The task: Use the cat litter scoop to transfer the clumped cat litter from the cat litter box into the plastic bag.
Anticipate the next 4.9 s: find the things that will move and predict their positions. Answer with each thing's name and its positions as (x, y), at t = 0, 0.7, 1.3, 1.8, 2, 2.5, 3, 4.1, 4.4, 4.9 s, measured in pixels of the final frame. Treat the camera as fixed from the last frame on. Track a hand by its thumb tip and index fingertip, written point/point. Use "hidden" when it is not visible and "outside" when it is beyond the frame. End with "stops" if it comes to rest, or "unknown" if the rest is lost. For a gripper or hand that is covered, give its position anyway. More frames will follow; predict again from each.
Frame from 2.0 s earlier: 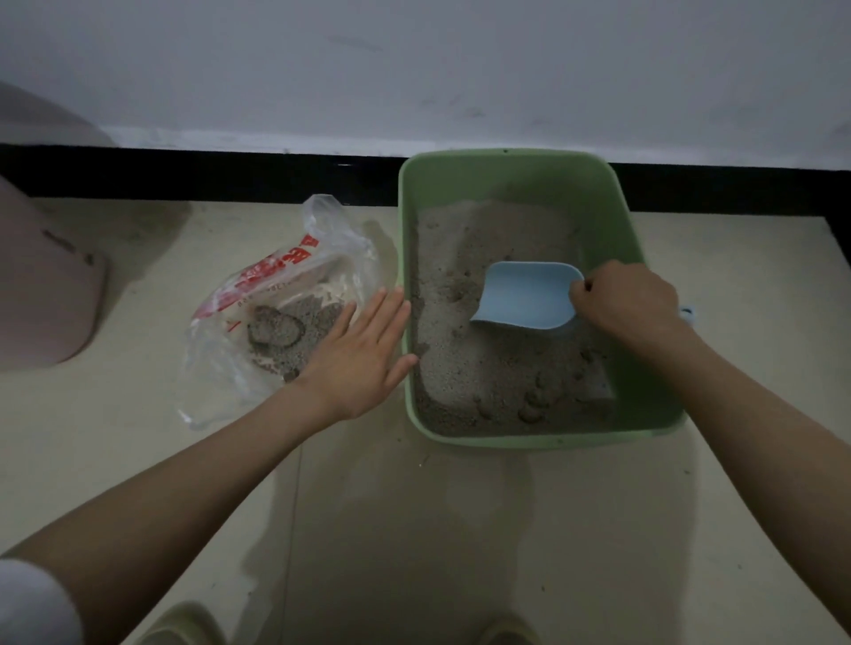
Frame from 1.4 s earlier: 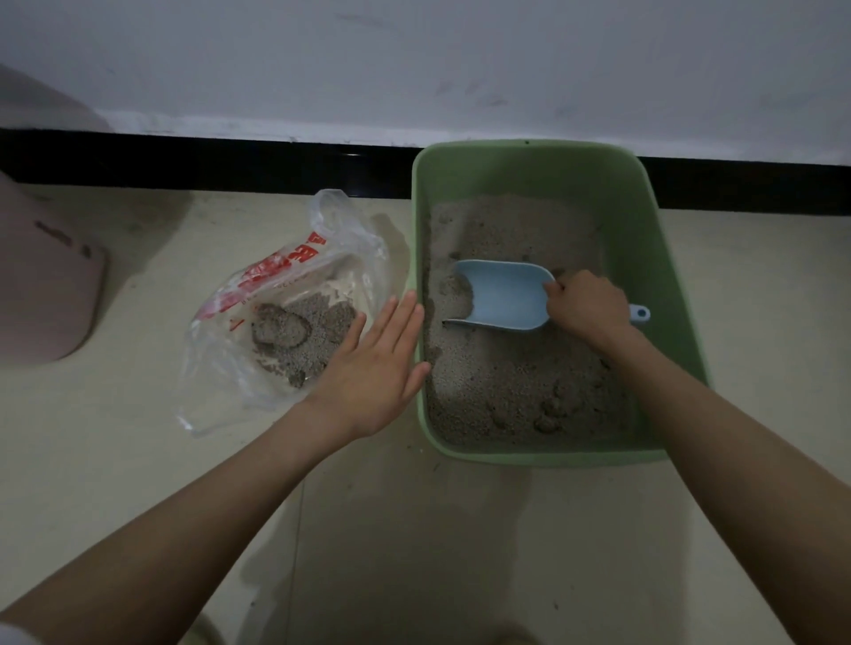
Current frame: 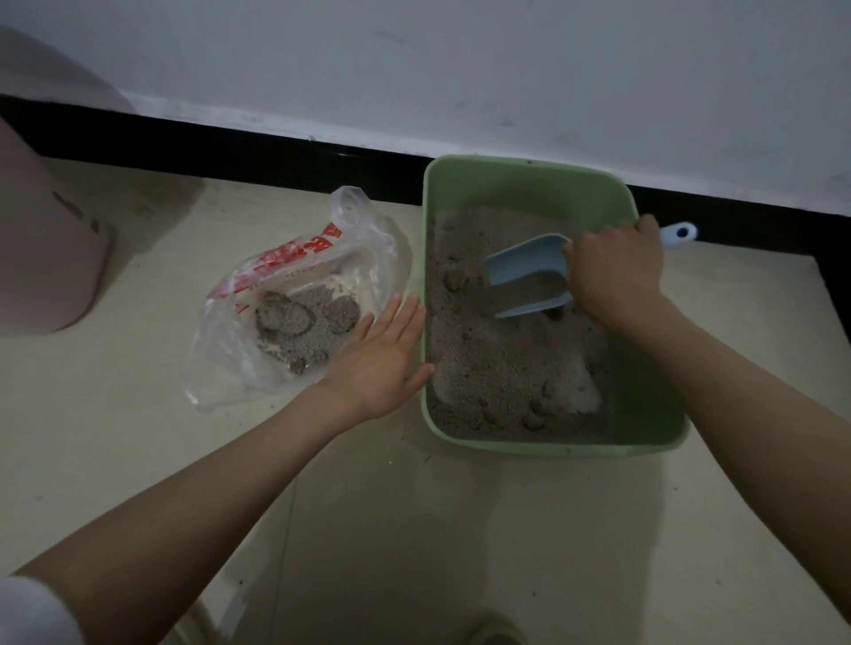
light blue plastic litter scoop: (539, 274) (494, 290) (524, 308) (432, 346) (384, 313) (371, 296) (528, 317) (596, 398) (547, 398) (519, 395)
left hand: (434, 360)/(420, 296) (433, 357)/(420, 295) (432, 360)/(420, 297) (273, 356)/(265, 302) (236, 363)/(216, 305) (249, 366)/(226, 310) (396, 401)/(397, 333) (443, 409)/(435, 357) (442, 409)/(435, 356) (448, 412)/(436, 344)
right hand: (577, 255)/(590, 275) (534, 277)/(540, 309) (575, 312)/(589, 343) (487, 324)/(507, 365) (436, 295)/(458, 335) (404, 291)/(429, 301) (575, 302)/(604, 344) (621, 357)/(645, 376) (568, 365)/(598, 390) (553, 382)/(584, 407)

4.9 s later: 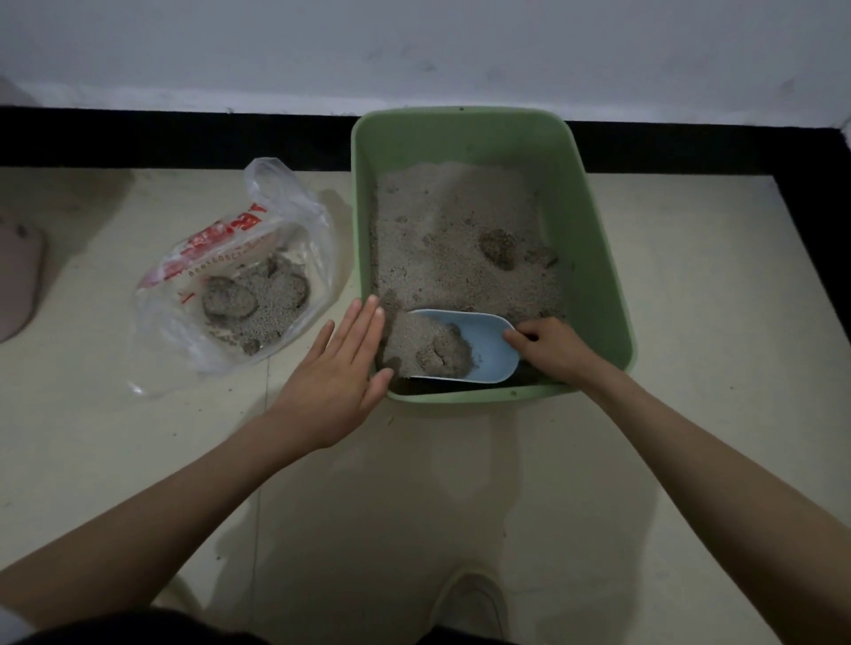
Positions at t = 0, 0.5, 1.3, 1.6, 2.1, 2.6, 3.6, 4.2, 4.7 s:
light blue plastic litter scoop: (471, 347) (468, 339) (467, 303) (420, 296) (340, 294) (302, 261) (319, 212) (580, 274) (524, 232)
left hand: (387, 369)/(372, 304) (386, 375)/(355, 302) (376, 376)/(331, 293) (295, 367)/(257, 296) (177, 351)/(114, 298) (176, 343)/(116, 297) (205, 332)/(152, 276) (391, 337)/(371, 270) (392, 322)/(370, 255)
right hand: (504, 330)/(532, 350) (505, 327)/(531, 346) (516, 295)/(534, 320) (469, 288)/(482, 320) (380, 274)/(397, 311) (336, 237)/(368, 272) (353, 204)/(394, 232) (622, 267)/(640, 296) (557, 218)/(574, 235)

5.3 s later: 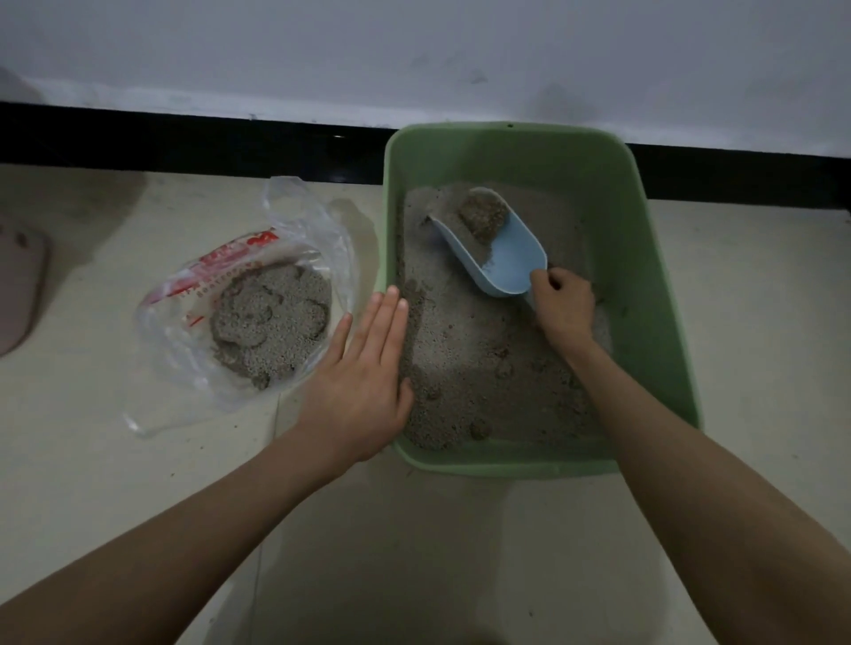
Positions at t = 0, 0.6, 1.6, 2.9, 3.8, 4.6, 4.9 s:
light blue plastic litter scoop: (497, 249) (528, 260) (296, 279) (635, 384) (536, 364) (499, 350) (517, 318)
left hand: (405, 375)/(397, 302) (409, 379)/(398, 303) (198, 413)/(198, 406) (399, 372)/(392, 308) (403, 385)/(393, 307) stops
right hand: (534, 276)/(539, 298) (583, 302)/(601, 332) (329, 278)/(374, 296) (682, 372)/(709, 387) (581, 367)/(588, 387) (548, 355)/(557, 384) (575, 329)/(581, 359)

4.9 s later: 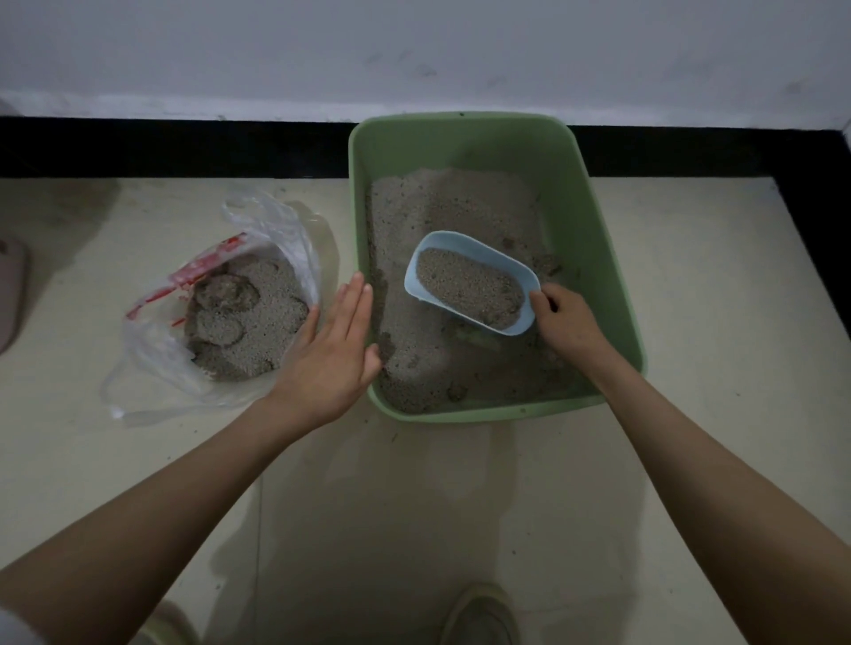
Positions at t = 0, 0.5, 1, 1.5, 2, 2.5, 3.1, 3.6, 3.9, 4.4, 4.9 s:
light blue plastic litter scoop: (479, 285) (480, 282) (458, 275) (446, 270) (427, 270) (424, 271) (414, 266) (409, 262) (406, 260) (429, 269) (445, 299)
right hand: (531, 291)/(537, 315) (519, 234)/(527, 256) (497, 224)/(505, 248) (485, 221)/(497, 250) (470, 219)/(485, 238) (466, 220)/(483, 243) (459, 214)/(469, 226) (453, 211)/(458, 221) (450, 203)/(452, 216) (467, 222)/(487, 247) (491, 288)/(501, 309)

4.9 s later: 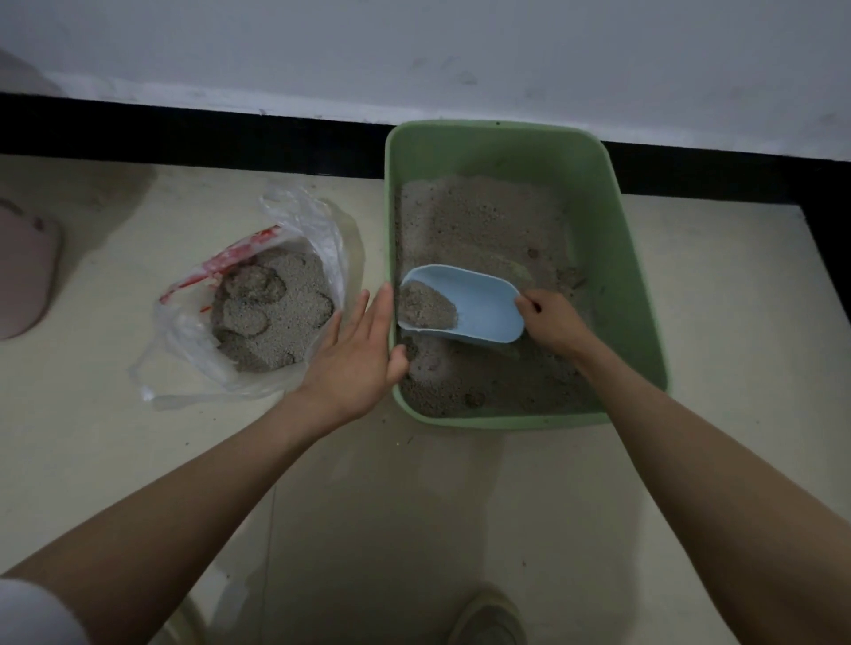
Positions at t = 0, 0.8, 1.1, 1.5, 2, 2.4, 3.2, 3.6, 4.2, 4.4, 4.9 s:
light blue plastic litter scoop: (471, 305) (442, 246) (334, 278) (300, 285) (529, 307) (539, 365) (515, 372) (521, 333) (513, 351) (516, 351) (479, 369)
left hand: (402, 340)/(383, 279) (347, 346)/(342, 294) (268, 418)/(267, 376) (235, 390)/(237, 391) (362, 377)/(365, 336) (401, 379)/(392, 314) stops
right hand: (517, 297)/(527, 318) (508, 243)/(522, 282) (381, 248)/(408, 282) (329, 252)/(347, 249) (588, 281)/(604, 319) (571, 319)/(590, 331) (558, 356)/(577, 370) (559, 289)/(577, 303) (558, 336)/(582, 361) (556, 317)/(587, 341) (518, 345)/(542, 368)

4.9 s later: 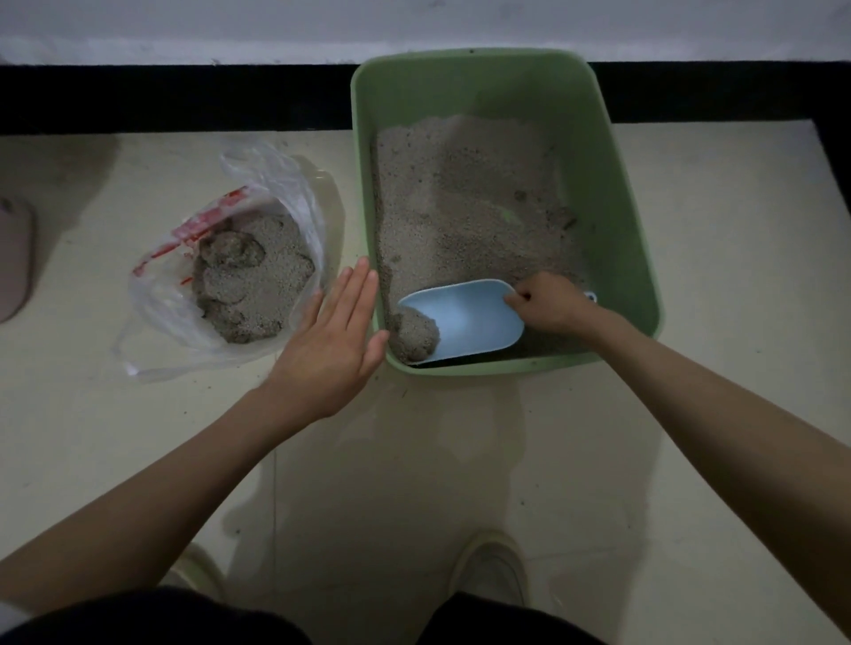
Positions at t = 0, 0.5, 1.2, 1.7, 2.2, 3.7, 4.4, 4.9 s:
light blue plastic litter scoop: (468, 319) (469, 304) (456, 265) (483, 236) (457, 192) (580, 274) (559, 215) (542, 171)
left hand: (383, 332)/(369, 269) (383, 331)/(369, 269) (383, 332)/(369, 271) (382, 334)/(368, 270) (340, 341)/(330, 285) (392, 306)/(385, 248) (409, 265)/(394, 215) (400, 270)/(393, 227)
right hand: (506, 292)/(531, 312) (510, 292)/(526, 317) (499, 262)/(516, 276) (533, 248)/(553, 265) (516, 209)/(524, 253) (586, 303)/(578, 325) (569, 237)/(565, 245) (556, 189)/(546, 204)

